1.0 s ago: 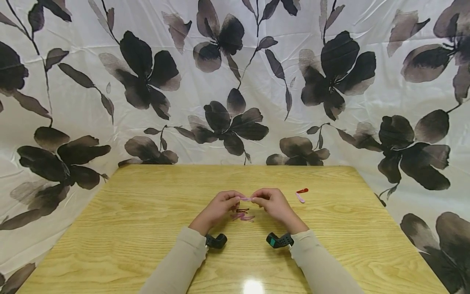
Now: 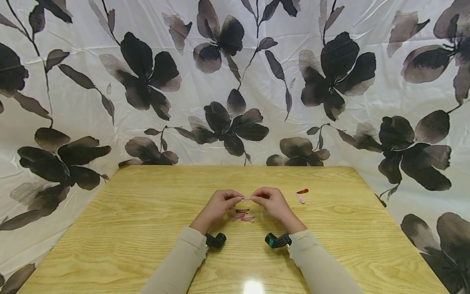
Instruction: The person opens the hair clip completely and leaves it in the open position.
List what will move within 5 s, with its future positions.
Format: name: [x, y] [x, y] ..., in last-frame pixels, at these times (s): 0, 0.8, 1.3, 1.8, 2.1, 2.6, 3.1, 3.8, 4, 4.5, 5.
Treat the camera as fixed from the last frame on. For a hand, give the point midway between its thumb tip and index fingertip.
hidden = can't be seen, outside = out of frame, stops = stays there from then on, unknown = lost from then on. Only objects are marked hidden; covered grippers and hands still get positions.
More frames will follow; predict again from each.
pink hair clip: [247, 198] [242, 196] [242, 200] [240, 202] [241, 204] stops

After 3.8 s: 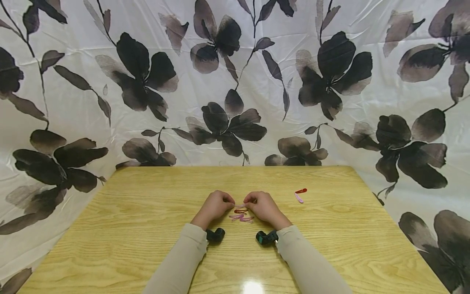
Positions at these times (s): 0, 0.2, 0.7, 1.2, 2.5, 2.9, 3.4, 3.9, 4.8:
left hand: [228, 203] [228, 204] [229, 202] [241, 195] [265, 192] [267, 190] [271, 187] [276, 189] [284, 192]
right hand: [237, 203] [238, 203] [238, 202] [246, 198] [272, 191] [276, 190] [284, 188] [289, 190] [293, 195]

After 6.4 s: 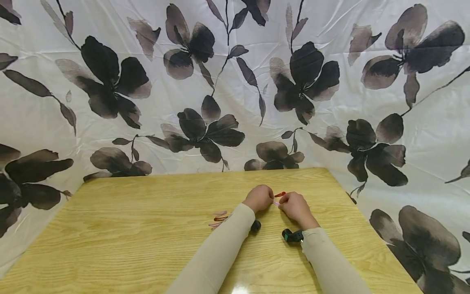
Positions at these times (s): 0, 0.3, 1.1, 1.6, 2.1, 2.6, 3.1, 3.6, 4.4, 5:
pink hair clip: [276, 203] [276, 203] [273, 195] [265, 190] [252, 191] [241, 196] [232, 198] [228, 200] stops
left hand: [265, 199] [264, 200] [262, 194] [254, 190] [242, 191] [230, 196] [220, 197] [217, 200] stops
right hand: [272, 204] [272, 204] [269, 195] [262, 190] [249, 191] [237, 195] [228, 196] [226, 198] stops

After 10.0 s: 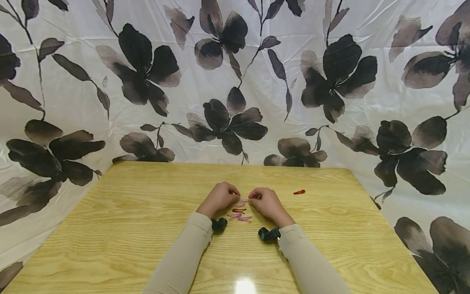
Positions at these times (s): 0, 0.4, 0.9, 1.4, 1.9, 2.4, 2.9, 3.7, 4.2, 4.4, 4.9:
left hand: [233, 196] [241, 194] [256, 189] [267, 187] [272, 185] [275, 188] [280, 190] [287, 192] stops
right hand: [241, 198] [248, 195] [258, 189] [271, 183] [277, 179] [284, 178] [289, 180] [294, 186] [294, 189] stops

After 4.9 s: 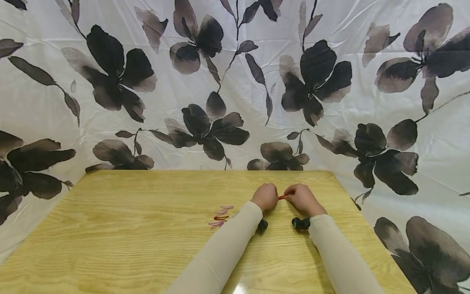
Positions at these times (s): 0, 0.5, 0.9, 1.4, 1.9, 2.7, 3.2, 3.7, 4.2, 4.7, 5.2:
red hair clip: [282, 198] [280, 196] [279, 194] [276, 191] [269, 191] [254, 196] [241, 201] [231, 206] [228, 207] stops
left hand: [269, 197] [267, 198] [267, 193] [264, 190] [257, 189] [242, 195] [231, 199] [223, 203] [218, 205] stops
right hand: [277, 195] [276, 195] [276, 192] [274, 190] [267, 190] [251, 195] [239, 199] [229, 204] [226, 205] stops

